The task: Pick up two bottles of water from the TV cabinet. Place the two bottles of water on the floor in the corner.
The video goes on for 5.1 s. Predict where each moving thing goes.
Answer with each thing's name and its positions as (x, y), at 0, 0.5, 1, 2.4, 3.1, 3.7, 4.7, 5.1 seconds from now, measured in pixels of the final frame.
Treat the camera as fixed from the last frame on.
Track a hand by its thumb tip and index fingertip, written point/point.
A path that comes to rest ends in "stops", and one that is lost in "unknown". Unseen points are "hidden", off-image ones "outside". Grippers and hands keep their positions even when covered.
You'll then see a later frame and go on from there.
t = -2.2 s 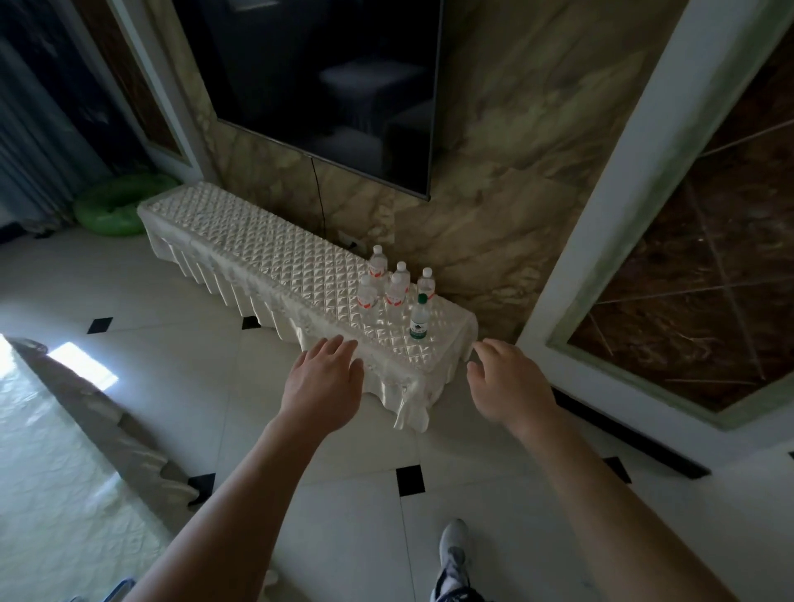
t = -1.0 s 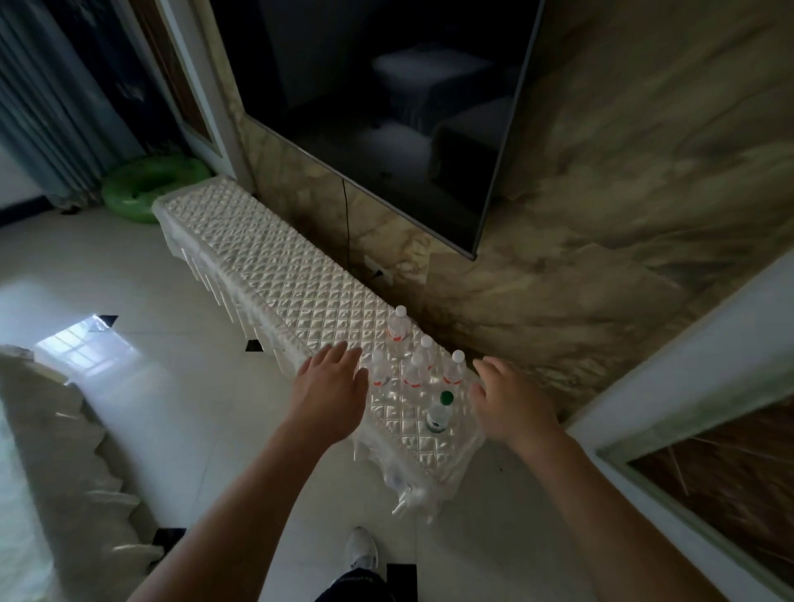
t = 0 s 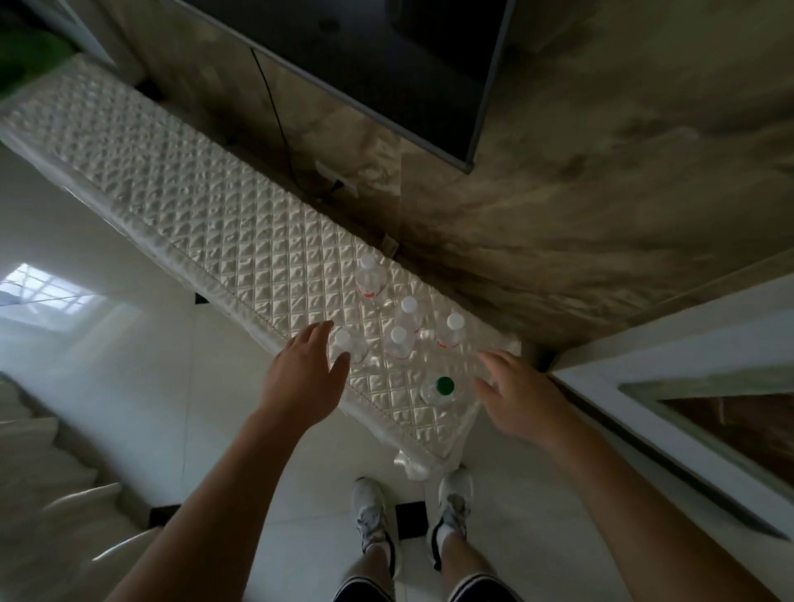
white-capped water bottle: (349, 344) (349, 344) (349, 344) (300, 351) outside outside outside outside
green-capped water bottle: (438, 389) (438, 389) (439, 390) (489, 356) (179, 448) outside outside outside
left hand: (350, 350)/(330, 315) (366, 360)/(331, 328) (367, 353)/(339, 334) (350, 383)/(289, 321) outside outside outside outside
right hand: (471, 372)/(474, 342) (442, 400)/(449, 355) (429, 406)/(437, 366) (469, 406)/(486, 336) (142, 557)/(154, 453) outside outside outside

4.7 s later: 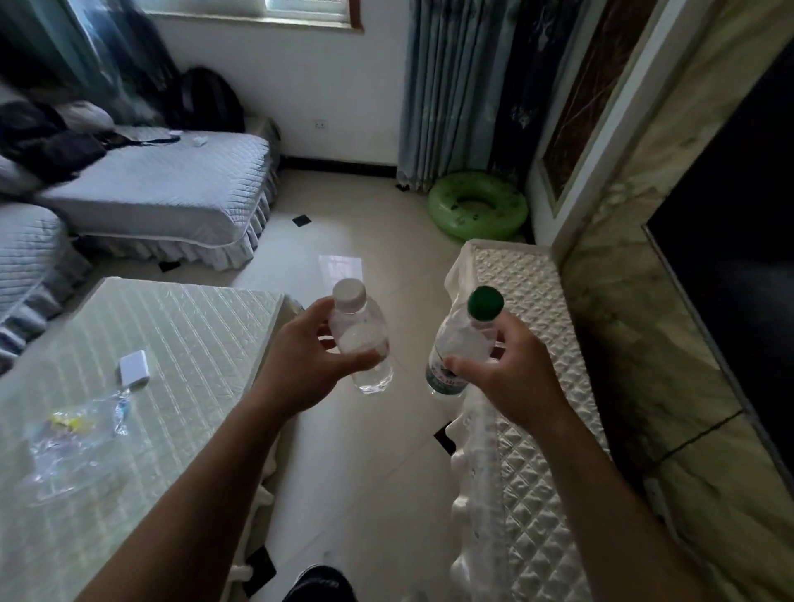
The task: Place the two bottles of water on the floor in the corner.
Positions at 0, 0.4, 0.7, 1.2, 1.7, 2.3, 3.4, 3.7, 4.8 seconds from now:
white-capped water bottle: (361, 336) (345, 232) (337, 175) (371, 116) (377, 78) (356, 43) (356, 19) (350, 19) (362, 110)
green-capped water bottle: (462, 343) (419, 240) (405, 186) (423, 123) (427, 79) (398, 48) (384, 22) (375, 21) (377, 113)
left hand: (382, 354)/(360, 307) (359, 245)/(346, 215) (350, 184)/(340, 160) (382, 121)/(370, 108) (388, 79)/(374, 71) (364, 44)/(356, 39) (362, 23)/(355, 15) (355, 22)/(351, 14) (365, 114)/(363, 106)
right hand: (448, 361)/(467, 326) (409, 251)/(424, 230) (396, 194)/(409, 176) (417, 130)/(425, 116) (421, 84)/(427, 72) (392, 48)/(400, 45) (381, 25)/(385, 18) (371, 23)/(376, 17) (373, 116)/(376, 110)

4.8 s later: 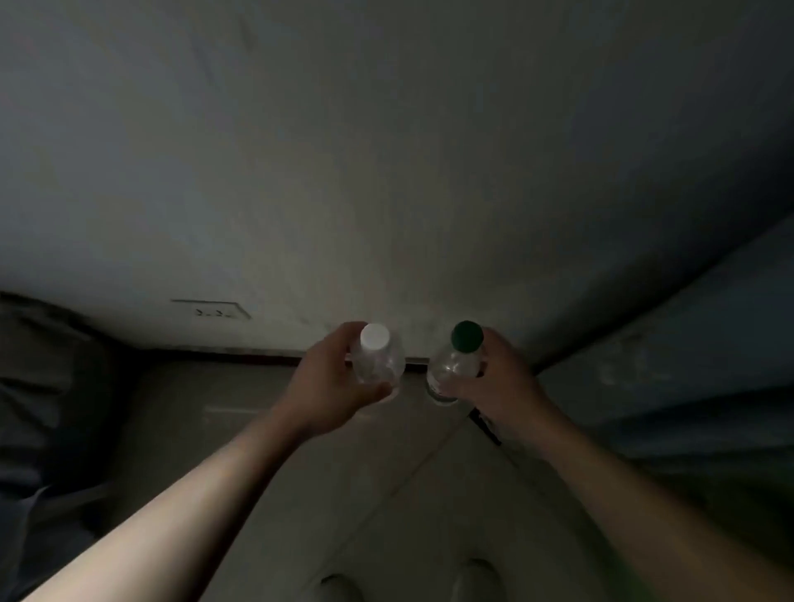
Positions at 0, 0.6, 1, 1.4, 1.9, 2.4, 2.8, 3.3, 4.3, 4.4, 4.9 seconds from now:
white-capped water bottle: (377, 359) (387, 383) (390, 387) (393, 387) stops
green-capped water bottle: (454, 364) (434, 382) (435, 382) (435, 389) stops
left hand: (394, 387)/(382, 334) (398, 398)/(390, 365) (399, 404)/(392, 372) (402, 406)/(396, 374) (401, 407)/(399, 372) (402, 408)/(399, 372) (399, 411)/(397, 371) (406, 407)/(390, 358) (430, 147)/(395, 85) outside unknown
right hand: (435, 381)/(449, 346) (421, 398)/(431, 370) (425, 398)/(434, 375) (426, 404)/(430, 380) (427, 408)/(432, 387) (426, 412)/(432, 388) (426, 418)/(437, 380) (441, 424)/(461, 375) (611, 237)/(588, 224) (743, 107)/(672, 132) unknown

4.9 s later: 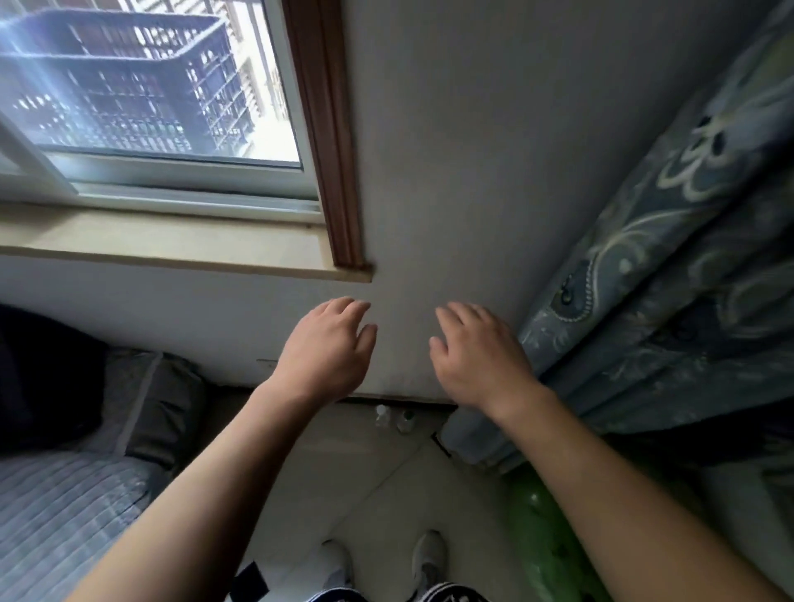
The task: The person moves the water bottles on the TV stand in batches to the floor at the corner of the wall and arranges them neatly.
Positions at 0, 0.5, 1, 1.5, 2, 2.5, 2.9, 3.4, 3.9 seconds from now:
left hand: (371, 322)/(365, 299) (378, 311)/(376, 285) (367, 350)/(378, 321) (452, 465)/(470, 421) outside unknown
right hand: (438, 335)/(443, 315) (458, 337)/(473, 315) (456, 393)/(486, 371) (562, 585)/(605, 538) outside unknown

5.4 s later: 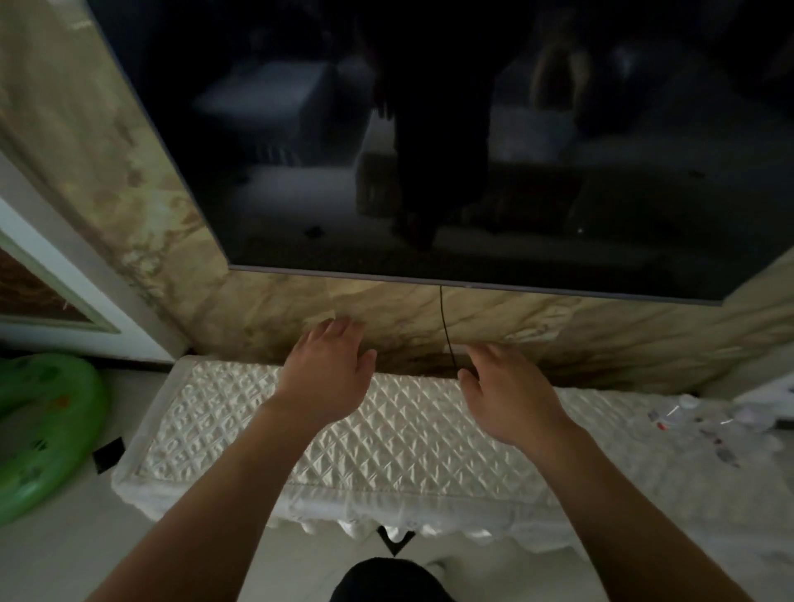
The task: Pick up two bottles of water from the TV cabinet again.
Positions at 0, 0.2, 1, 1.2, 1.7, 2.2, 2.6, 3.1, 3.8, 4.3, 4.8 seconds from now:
left hand: (373, 349)/(366, 321) (436, 335)/(426, 308) (754, 389)/(712, 358) (788, 383)/(746, 357) outside/(761, 308) outside outside outside outside/(752, 415) (759, 470)/(717, 434) (759, 468)/(723, 438)
right hand: (463, 367)/(467, 342) (521, 358)/(521, 335) outside outside outside outside outside outside outside (761, 428)/(761, 401) (748, 425)/(752, 405)

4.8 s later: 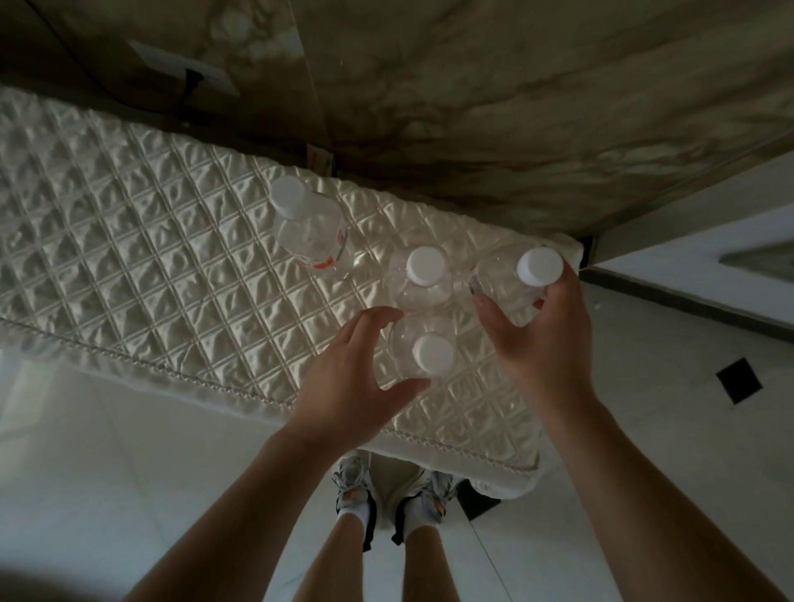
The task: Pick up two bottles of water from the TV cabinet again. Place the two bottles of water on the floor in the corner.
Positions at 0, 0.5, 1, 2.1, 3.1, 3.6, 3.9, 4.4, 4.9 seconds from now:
white-capped water bottle: (423, 348) (417, 354) (364, 381) hidden hidden hidden hidden hidden hidden
white-capped water bottle: (516, 277) (543, 288) outside hidden hidden hidden hidden hidden hidden
left hand: (429, 384)/(399, 309) (427, 398)/(390, 310) (400, 485)/(285, 293) unknown
right hand: (477, 295)/(537, 255) (501, 307)/(555, 263) (733, 414)/outside unknown

